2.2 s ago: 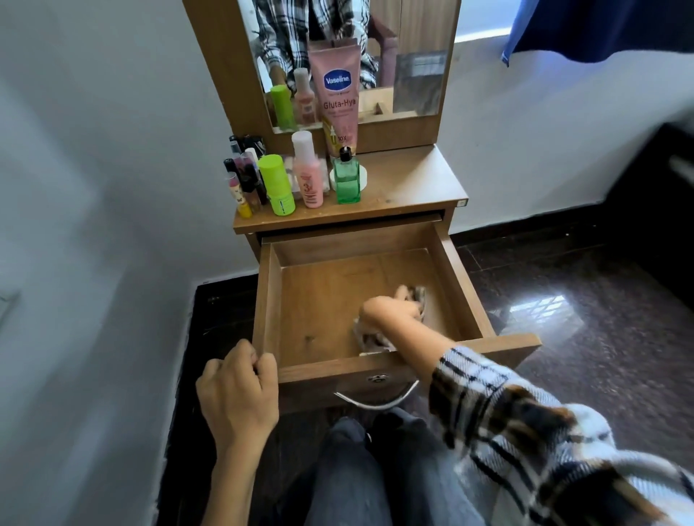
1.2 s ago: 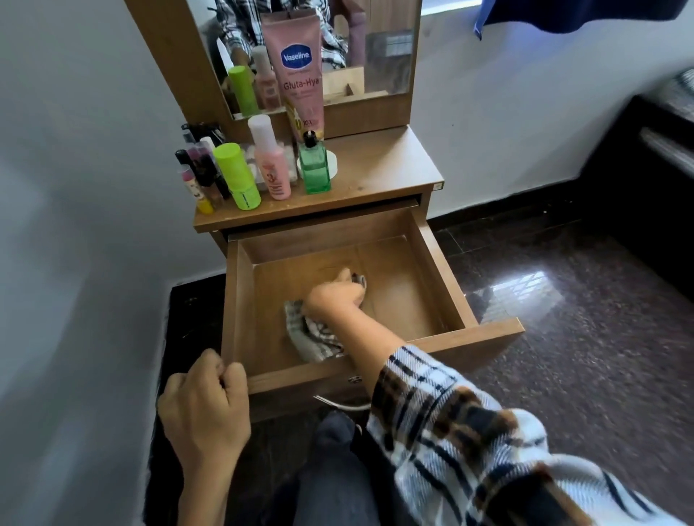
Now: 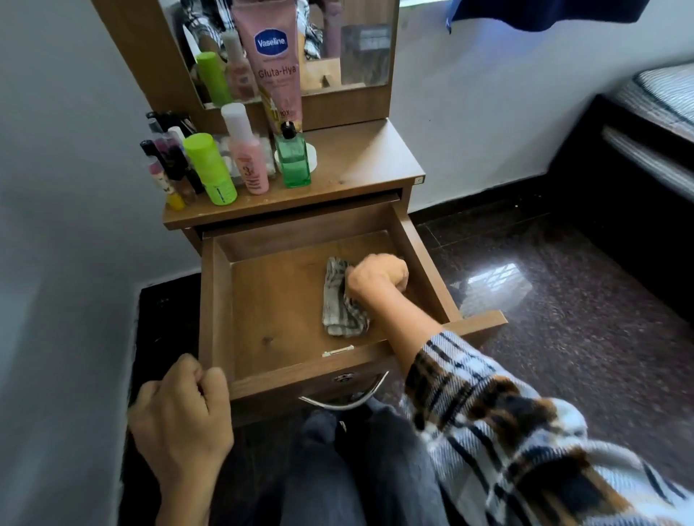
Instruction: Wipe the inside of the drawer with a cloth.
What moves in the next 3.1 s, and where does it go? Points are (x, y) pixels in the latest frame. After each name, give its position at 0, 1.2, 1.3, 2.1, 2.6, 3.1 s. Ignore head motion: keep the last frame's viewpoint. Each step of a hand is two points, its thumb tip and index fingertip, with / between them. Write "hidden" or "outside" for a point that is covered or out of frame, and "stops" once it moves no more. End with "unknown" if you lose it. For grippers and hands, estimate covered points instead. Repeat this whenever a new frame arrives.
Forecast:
grey checked cloth: (345, 300) (365, 316) (364, 317) (253, 322) (364, 311) (304, 328)
right hand: (368, 275)/(380, 282) (387, 298)/(393, 309) (388, 310)/(393, 321) (235, 346)/(251, 327) (393, 301)/(389, 299) (288, 314)/(291, 315)

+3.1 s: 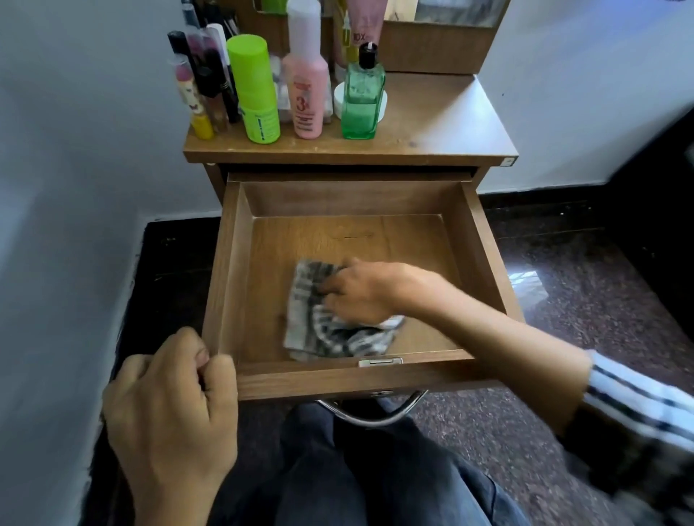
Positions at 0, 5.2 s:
grey checked cloth: (331, 317) (396, 268)
right hand: (317, 298)/(317, 297) (421, 273)/(402, 264)

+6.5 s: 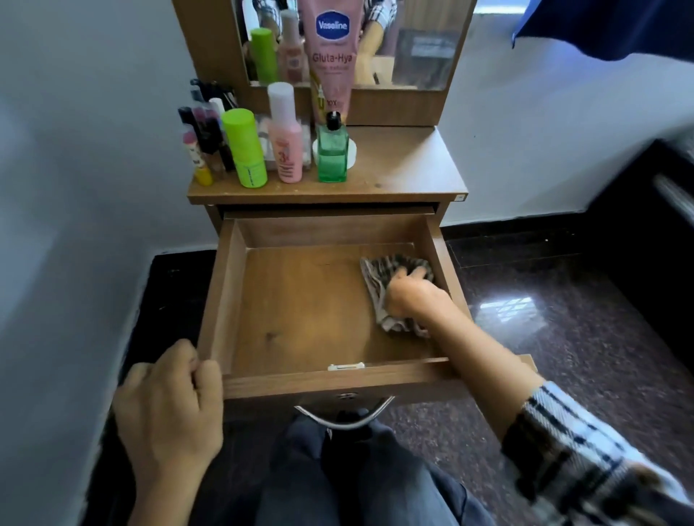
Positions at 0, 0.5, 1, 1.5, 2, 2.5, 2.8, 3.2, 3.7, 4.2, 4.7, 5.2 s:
grey checked cloth: (393, 289) (279, 267) (322, 337) (258, 364) (405, 349) (323, 376) (292, 373) (460, 363) (202, 322) (302, 277) (424, 284) (431, 248)
left hand: (195, 357)/(190, 385) (200, 356)/(190, 379) (201, 360)/(195, 387) (224, 352)/(203, 347) (222, 349)/(209, 361) (224, 350)/(207, 368) (207, 350)/(202, 360) (207, 353)/(201, 357) (186, 301)/(210, 297) (298, 271)/(309, 254) (393, 257)/(386, 245) (419, 214)/(415, 225)
right hand: (392, 292)/(405, 267) (245, 286)/(261, 269) (344, 326)/(302, 326) (267, 353)/(254, 357) (395, 333)/(372, 335) (306, 356)/(298, 354) (279, 336)/(283, 320) (463, 340)/(460, 319) (220, 299)/(211, 292) (299, 279)/(280, 262) (461, 216)/(387, 251) (450, 180)/(393, 210)

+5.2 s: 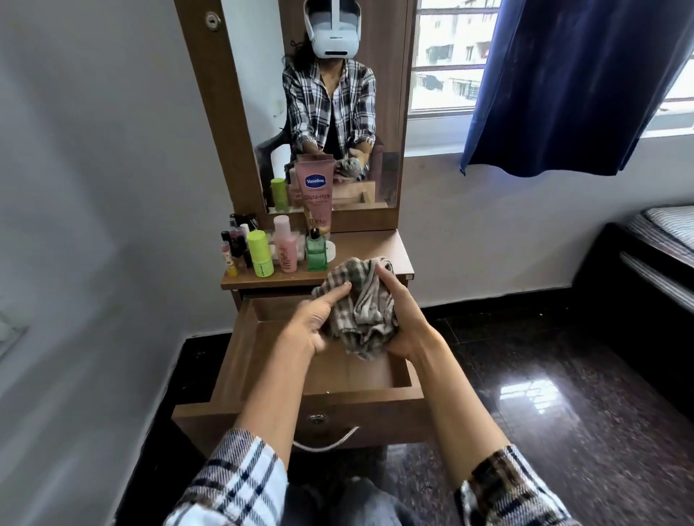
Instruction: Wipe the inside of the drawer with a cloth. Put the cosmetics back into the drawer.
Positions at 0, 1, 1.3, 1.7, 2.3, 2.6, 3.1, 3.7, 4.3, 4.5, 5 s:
grey checked cloth: (361, 306) (386, 264) (381, 247) (370, 239) (375, 245) stops
left hand: (357, 287)/(360, 294) (376, 282)/(358, 256) (388, 269)/(382, 259) (387, 267)/(383, 253) (400, 270)/(380, 248) (398, 272)/(385, 254) (333, 301)/(334, 296) (290, 299)/(286, 292) (314, 252)/(300, 241) (331, 251)/(307, 240) (329, 254)/(313, 246)
right hand: (368, 265)/(344, 285) (392, 239)/(385, 232) (378, 228)/(365, 219) (380, 232)/(375, 231) (380, 240)/(379, 229) (382, 245)/(373, 236) (377, 293)/(364, 280) (343, 299)/(338, 288) (336, 232)/(340, 223) (323, 221)/(335, 212) (312, 219)/(330, 208)

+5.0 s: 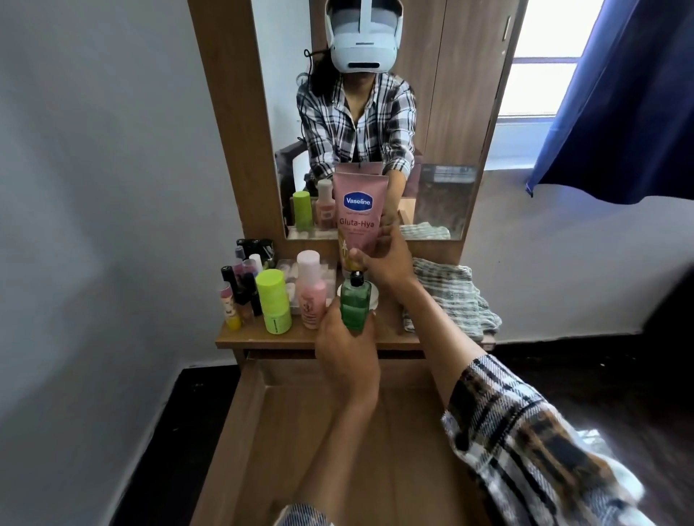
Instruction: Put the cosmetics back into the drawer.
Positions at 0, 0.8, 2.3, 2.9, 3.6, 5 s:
pink Vaseline tube: (359, 220) (484, 360) (438, 417) (435, 433) (432, 437) (434, 443)
green glass perfume bottle: (355, 303) (378, 424) (397, 406) (395, 405) (384, 404) (385, 419)
left hand: (373, 307)/(350, 294) (423, 461)/(379, 455) (425, 421)/(388, 414) (417, 414)/(384, 419) (406, 411)/(377, 420) (302, 365)/(267, 338)
right hand: (349, 251)/(371, 237) (472, 402)/(499, 374) (470, 446)/(457, 434) (464, 465)/(459, 445) (452, 473)/(453, 453) (415, 395)/(411, 368)

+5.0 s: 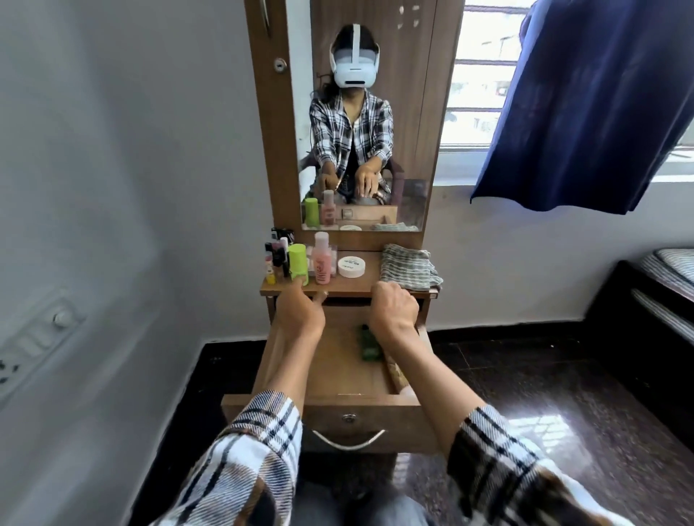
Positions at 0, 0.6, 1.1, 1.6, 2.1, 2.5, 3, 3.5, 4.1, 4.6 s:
lime green bottle: (298, 264) (299, 265) (300, 267) (340, 318) (349, 338) stops
pink bottle with white cap: (322, 260) (322, 259) (331, 257) (372, 331) (376, 371) (373, 378) stops
left hand: (321, 288)/(301, 276) (310, 271)/(297, 265) (310, 272)/(297, 267) (351, 321)/(335, 318) (360, 341)/(339, 342) (359, 342)/(342, 346) (363, 339)/(345, 346) (366, 336)/(345, 346) (343, 284)/(316, 274) (333, 274)/(298, 266)
right hand: (381, 300)/(380, 291) (327, 266)/(336, 257) (332, 260)/(334, 258) (369, 327)/(374, 340) (370, 364)/(386, 377) (374, 371)/(381, 376) (377, 366)/(381, 362) (384, 356)/(390, 359) (358, 304)/(372, 280) (343, 273)/(356, 259)

